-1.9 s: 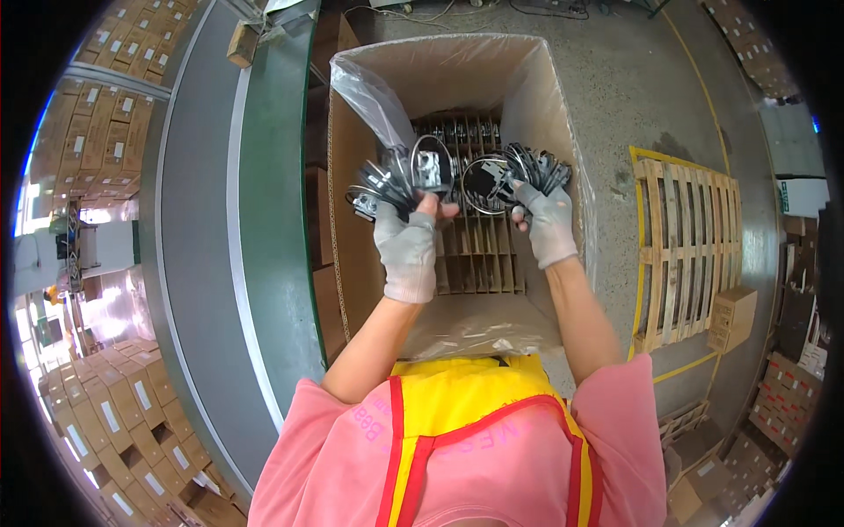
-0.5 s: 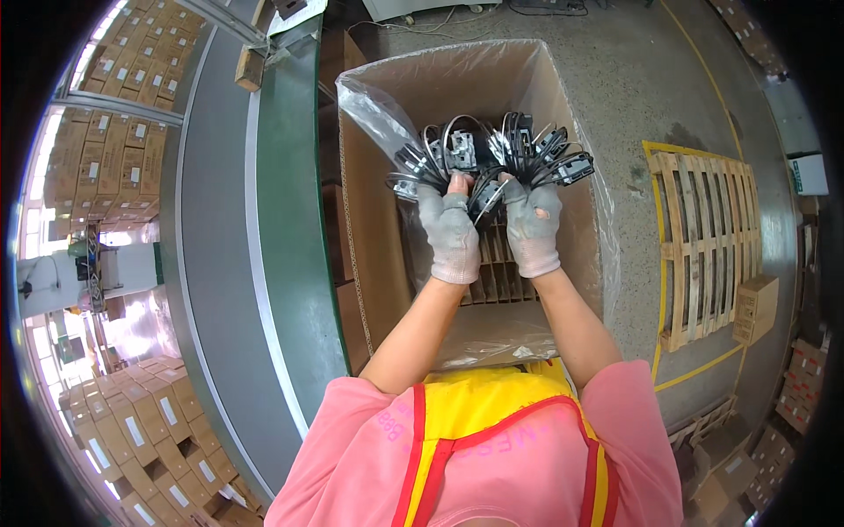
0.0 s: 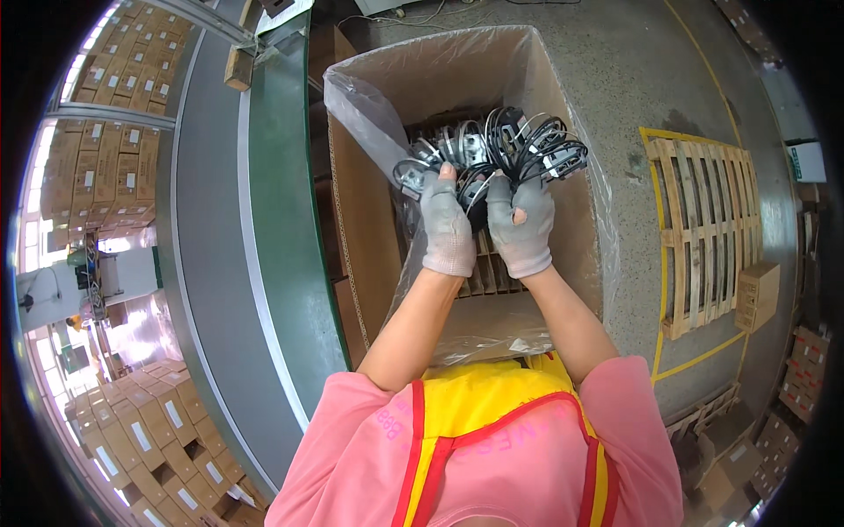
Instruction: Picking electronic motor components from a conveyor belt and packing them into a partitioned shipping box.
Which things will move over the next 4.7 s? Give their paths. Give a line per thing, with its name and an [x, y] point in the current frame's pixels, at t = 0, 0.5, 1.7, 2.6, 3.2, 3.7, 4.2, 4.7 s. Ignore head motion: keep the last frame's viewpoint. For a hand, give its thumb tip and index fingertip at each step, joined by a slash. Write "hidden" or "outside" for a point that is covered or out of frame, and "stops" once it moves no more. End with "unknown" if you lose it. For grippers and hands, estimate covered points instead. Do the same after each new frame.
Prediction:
bunch of small motors with coiled wires: [446, 161] [456, 165] [445, 164] [424, 158] [449, 254] stops
bunch of small motors with coiled wires: [534, 145] [548, 150] [527, 149] [520, 178] [521, 242] [510, 235] [509, 230] [530, 233]
left hand: [449, 166]/[454, 175] [453, 164]/[473, 165] [422, 156]/[457, 164] [428, 154]/[431, 170] [453, 241]/[451, 241] [445, 247]/[451, 257] stops
right hand: [502, 177]/[513, 159] [504, 184]/[512, 161] [466, 219]/[487, 173] [510, 186]/[514, 185] [513, 250]/[523, 242] [494, 250]/[501, 241] [501, 245]/[511, 230] [530, 238]/[533, 236]

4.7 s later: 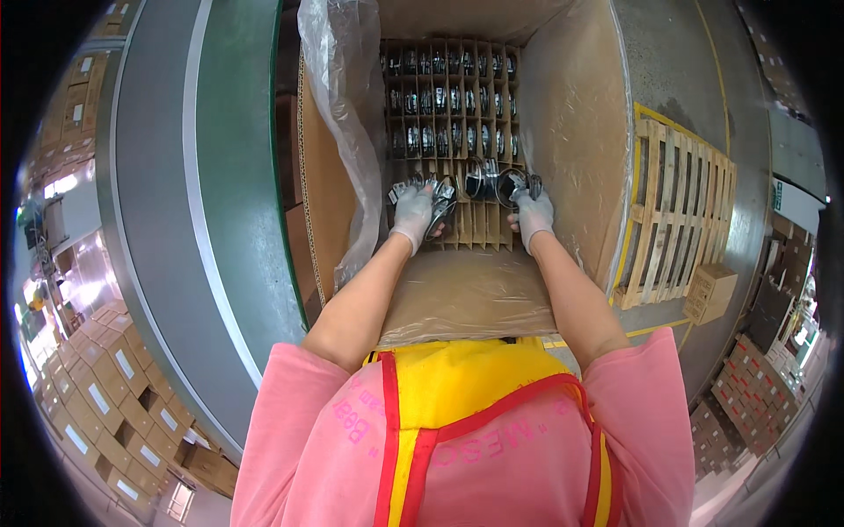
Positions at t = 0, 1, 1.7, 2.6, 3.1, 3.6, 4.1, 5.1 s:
bunch of small motors with coiled wires: [520, 186] [516, 177] [517, 181] [504, 184] [499, 183] hidden hidden hidden
left hand: [427, 185]/[435, 195] [429, 188]/[432, 192] [430, 186]/[434, 191] [429, 185]/[431, 191] [428, 184]/[431, 193] [436, 183]/[436, 191] [445, 188]/[446, 196] [438, 187]/[440, 193]
right hand: [520, 192]/[522, 189] [500, 186]/[498, 188] [517, 185]/[514, 183] [515, 194]/[520, 180] [492, 197]/[504, 179] [491, 177]/[504, 163] [480, 168]/[490, 164] [500, 180]/[510, 178]

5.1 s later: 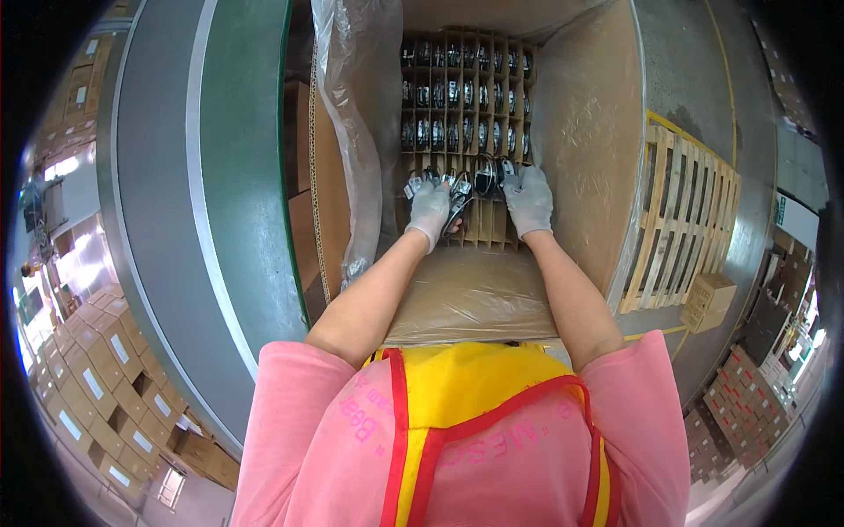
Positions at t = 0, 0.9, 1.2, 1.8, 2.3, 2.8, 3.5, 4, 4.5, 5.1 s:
bunch of small motors with coiled wires: [439, 187] [435, 184] [432, 181] [447, 153] [425, 114] [238, 303] [257, 375] [276, 370] [278, 370] [265, 369]
single motor with coiled black wire: [485, 178] [495, 170] [485, 183] [499, 150] [522, 163] [435, 191] [269, 270] [292, 283] [294, 284] [271, 307]
left hand: [446, 183]/[448, 188] [432, 173]/[437, 178] [423, 167]/[437, 170] [455, 146]/[456, 149] [492, 155]/[470, 131] [333, 325]/[287, 320] [270, 369]/[270, 371] [282, 367]/[283, 366] [284, 367]/[284, 367] [274, 367]/[275, 367]
right hand: [510, 179]/[519, 177] [497, 181]/[501, 175] [482, 200]/[486, 194] [493, 153]/[500, 142] [558, 145]/[530, 109] [488, 110]/[392, 122] [258, 295]/[256, 275] [287, 299]/[286, 289] [291, 296]/[283, 287] [248, 322]/[252, 302]

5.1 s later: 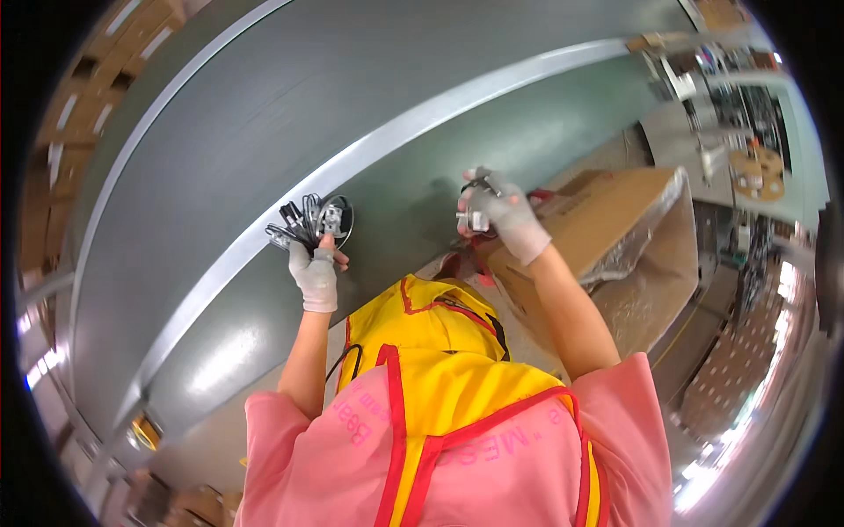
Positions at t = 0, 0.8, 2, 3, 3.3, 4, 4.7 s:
bunch of small motors with coiled wires: [311, 221] [620, 335] [536, 264] [540, 267] [533, 269] [537, 314] [539, 311]
single motor with coiled black wire: [479, 208] [627, 291] [552, 280] stops
left hand: [329, 233]/[325, 234] [613, 355]/[607, 342] [542, 271]/[538, 266] [545, 272]/[541, 267] [541, 276]/[538, 272] [541, 332]/[540, 324] [541, 330]/[541, 323]
right hand: [474, 192]/[467, 182] [646, 284]/[640, 269] [551, 284]/[547, 286] [553, 285]/[556, 283] [543, 281]/[539, 277] [558, 320]/[549, 324] [557, 331]/[555, 334]

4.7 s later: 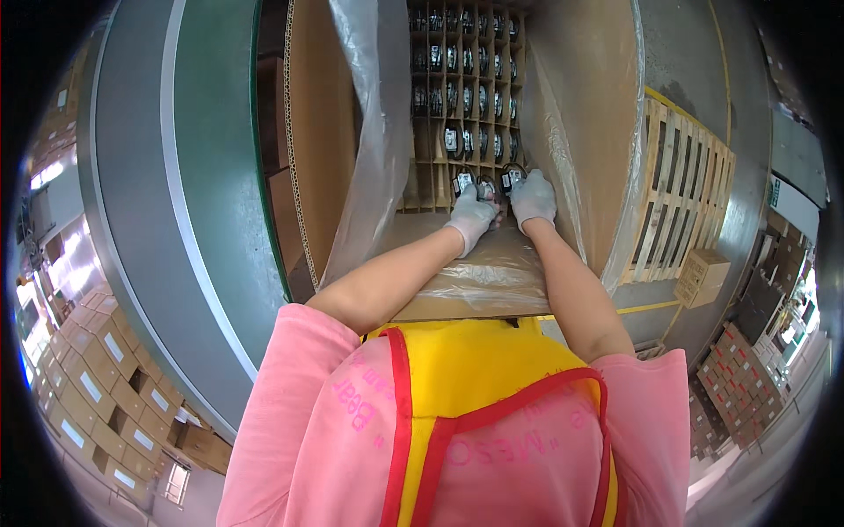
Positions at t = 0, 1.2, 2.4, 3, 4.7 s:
clear plastic box liner: [377, 105] [377, 105] [377, 105] [377, 105] [344, 100]
left hand: [497, 205]/[490, 197] [485, 204]/[478, 202] [495, 210]/[488, 193] [498, 178]/[498, 150] outside
right hand: [521, 184]/[528, 183] [502, 188]/[511, 172] [523, 172]/[526, 164] [528, 173]/[524, 163] [508, 168]/[512, 164]

